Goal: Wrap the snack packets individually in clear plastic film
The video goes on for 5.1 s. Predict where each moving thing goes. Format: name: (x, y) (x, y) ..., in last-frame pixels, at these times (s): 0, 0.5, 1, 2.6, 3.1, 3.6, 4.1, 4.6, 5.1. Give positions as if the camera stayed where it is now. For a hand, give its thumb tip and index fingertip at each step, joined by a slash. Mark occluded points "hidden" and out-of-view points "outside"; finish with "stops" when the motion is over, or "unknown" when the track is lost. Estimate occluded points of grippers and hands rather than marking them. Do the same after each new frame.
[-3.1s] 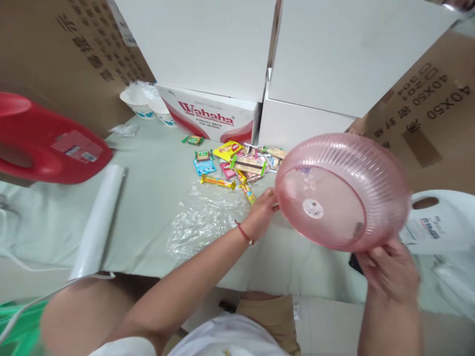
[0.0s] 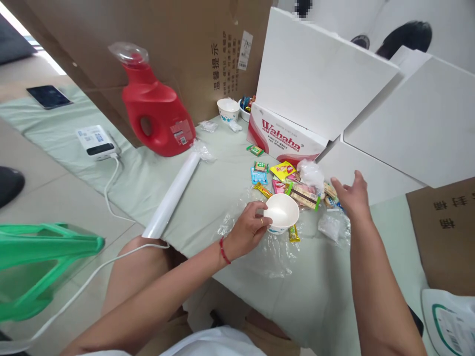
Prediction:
white paper cup with teal print: (281, 213) (364, 232) hidden hidden hidden hidden hidden hidden hidden
white paper cup with teal print: (229, 111) (229, 111) (229, 111) (298, 161) (312, 166) (371, 241) hidden hidden hidden
crumpled clear film strip: (202, 150) (202, 150) (202, 150) (202, 150) (202, 150) (202, 150) (202, 150) (202, 149) (223, 156)
left hand: (267, 223)/(274, 225) (261, 219)/(267, 213) (246, 216)/(253, 208) (247, 213)/(253, 208) (247, 211)/(254, 206) (247, 204)/(248, 206) (246, 209)/(249, 205) (244, 211)/(250, 207) (244, 212)/(250, 209)
right hand: (327, 180)/(346, 169) (361, 249)/(362, 247) unknown

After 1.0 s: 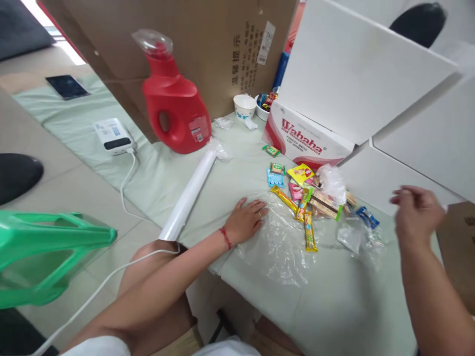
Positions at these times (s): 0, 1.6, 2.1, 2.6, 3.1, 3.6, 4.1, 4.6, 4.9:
white paper cup with teal print: (245, 107) (320, 165) (336, 172) (399, 256) hidden hidden hidden hidden hidden
crumpled clear film strip: (218, 149) (218, 149) (218, 149) (218, 149) (218, 149) (218, 148) (240, 157) (266, 167) (266, 167)
left hand: (262, 220)/(269, 212) (263, 218)/(269, 212) (264, 215)/(270, 210) (264, 208)/(263, 210) (262, 213)/(265, 209) (260, 215)/(265, 211) (260, 217)/(266, 213) stops

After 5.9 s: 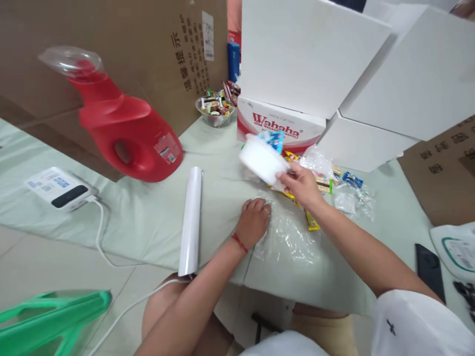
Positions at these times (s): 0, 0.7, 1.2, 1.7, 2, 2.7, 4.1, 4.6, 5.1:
clear plastic film sheet: (286, 233) (286, 233) (286, 233) (286, 233) (286, 233) (286, 233) (286, 233) (293, 269) (293, 270)
white plastic bowl: (263, 162) (412, 219) (402, 163) stops
clear plastic bowl: (217, 110) (217, 110) (217, 110) (217, 110) (215, 112) (252, 180) (416, 186) stops
yellow and white snack packet: hidden hidden hidden hidden hidden hidden (302, 212) (302, 212) (326, 208)
left hand: (268, 215)/(271, 209) (268, 214)/(269, 208) (268, 214)/(271, 207) (266, 217)/(271, 208) (267, 218)/(273, 209) (267, 217)/(272, 210) (262, 230)/(261, 215) (260, 263)/(259, 240) (262, 231)/(261, 212)
right hand: (276, 172)/(279, 171) (410, 234)/(404, 231) (389, 168)/(393, 165) (231, 144)/(228, 139) (215, 121)/(213, 117) (272, 177)/(268, 177) (374, 186)/(369, 180) (321, 270)/(309, 257) (317, 216)/(328, 199)

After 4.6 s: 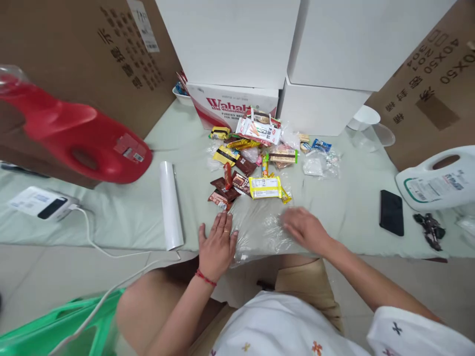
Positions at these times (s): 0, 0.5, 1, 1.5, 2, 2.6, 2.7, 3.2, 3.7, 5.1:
clear plastic film sheet: (260, 229) (260, 231) (258, 238) (263, 231) (263, 231) (263, 231) (263, 231) (263, 231) (263, 231) (263, 216)
yellow and white snack packet: (265, 187) (287, 174) (252, 224) stops
dark brown snack packet: (241, 183) (241, 183) (241, 183) (241, 183) (241, 183) (241, 183) (241, 183) (241, 183) (276, 172) (256, 205)
white biscuit-stick packet: (258, 132) (258, 132) (258, 132) (258, 132) (258, 132) (296, 155) (287, 163) (297, 166) (310, 174) (310, 174)
left hand: (235, 232)/(233, 214) (233, 206)/(231, 190) (231, 210)/(233, 194) (241, 210)/(242, 196) (240, 203)/(242, 192) (240, 203)/(241, 192) (240, 203)/(241, 192) (241, 203)/(241, 192) (239, 201)/(241, 190) (236, 205)/(236, 202)
right hand: (285, 225)/(276, 218) (283, 184)/(293, 167) (258, 227)/(263, 203) (277, 181)/(277, 170) (290, 147)/(289, 149) (296, 152)/(295, 149) (287, 157)/(285, 155) (297, 163)/(298, 157) (283, 178)/(281, 166) (291, 214)/(291, 216)

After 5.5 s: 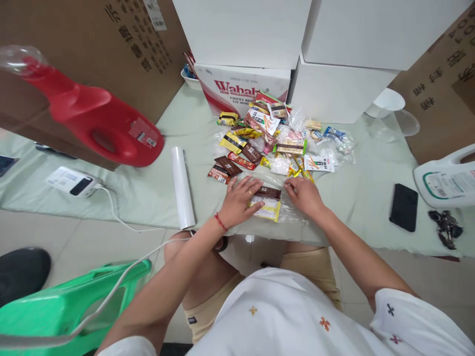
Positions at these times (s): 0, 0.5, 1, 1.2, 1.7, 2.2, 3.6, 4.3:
clear plastic film sheet: (273, 204) (273, 203) (277, 204) (277, 201) (279, 198) (278, 197) (272, 205) (263, 208)
yellow and white snack packet: (267, 210) (267, 216) (269, 214) (269, 210) (268, 211) (270, 208) (262, 203) (258, 205)
dark brown snack packet: (268, 193) (269, 208) (269, 209) (269, 206) (268, 207) (270, 203) (261, 199) (256, 203)
left hand: (261, 202)/(264, 187) (258, 205)/(264, 207) (266, 201)/(264, 205) (266, 196)/(263, 200) (267, 198)/(262, 202) (269, 200)/(262, 204) (231, 186)/(235, 186) (250, 195)/(248, 200)
right hand: (286, 186)/(284, 186) (273, 182)/(273, 182) (273, 186)/(275, 186) (276, 184)/(277, 183) (297, 195)/(300, 201) (296, 209)/(299, 213) (258, 226)/(249, 212) (264, 215)/(256, 210)

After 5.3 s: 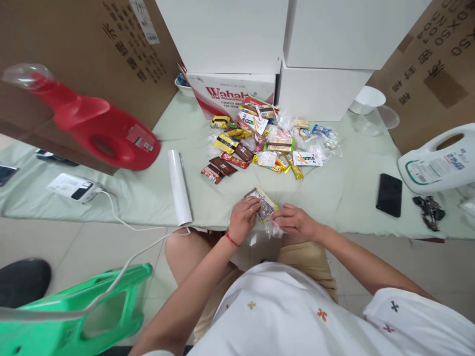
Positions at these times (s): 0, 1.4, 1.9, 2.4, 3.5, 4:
clear plastic film sheet: (264, 213) (259, 201) (264, 215) (309, 197) hidden hidden
yellow and white snack packet: (262, 206) (260, 202) (265, 217) (309, 197) hidden hidden
dark brown snack packet: (260, 204) (259, 200) (266, 213) hidden hidden hidden
left hand: (257, 208)/(263, 206) (256, 189)/(251, 188) (271, 190)/(264, 191) (302, 197)/(303, 211) (288, 190)/(287, 196) (288, 197)/(284, 202)
right hand: (277, 227)/(272, 228) (257, 185)/(261, 190) (280, 209)/(265, 198) (318, 204)/(315, 201) (341, 129)/(343, 129) (334, 143)/(335, 143)

